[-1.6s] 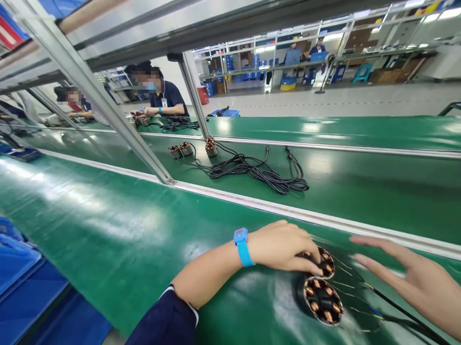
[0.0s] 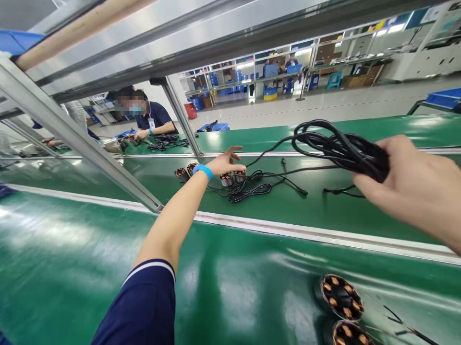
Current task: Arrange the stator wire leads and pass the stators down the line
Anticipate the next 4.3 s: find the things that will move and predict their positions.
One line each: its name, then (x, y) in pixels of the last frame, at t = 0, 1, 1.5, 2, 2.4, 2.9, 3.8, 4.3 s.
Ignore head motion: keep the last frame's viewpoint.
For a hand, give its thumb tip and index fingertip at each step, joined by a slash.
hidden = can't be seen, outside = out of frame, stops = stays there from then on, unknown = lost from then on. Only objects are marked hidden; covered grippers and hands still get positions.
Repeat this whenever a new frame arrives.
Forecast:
pair of copper-wound stators: (232, 176) (246, 173) (349, 253) (345, 254) (351, 252) (351, 250) (342, 254) (342, 254)
pair of copper-wound stators: (186, 172) (186, 172) (186, 172) (186, 172) (186, 172) (186, 172) (186, 172) (244, 174)
bundle of black power cords: (346, 151) hidden hidden hidden outside stops
bundle of black power cords: (249, 188) (249, 188) (249, 188) (249, 188) (249, 188) (249, 188) (249, 188) (323, 195)
left hand: (238, 167)/(240, 153) (242, 171)/(243, 166) (330, 243)/(328, 232) (334, 254)/(334, 241) (349, 282)/(354, 274) (351, 276)/(363, 282) (300, 205)/(309, 204) (238, 167)/(243, 169)

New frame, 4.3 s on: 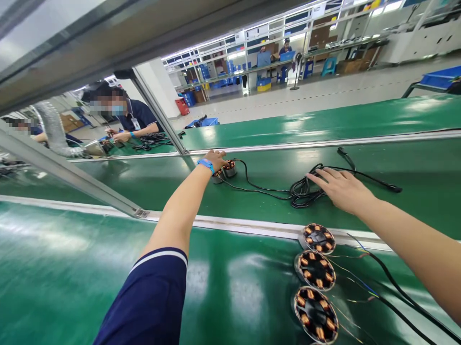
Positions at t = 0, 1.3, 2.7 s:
pair of copper-wound stators: (225, 171) outside outside
left hand: (221, 163)/(227, 165) outside outside

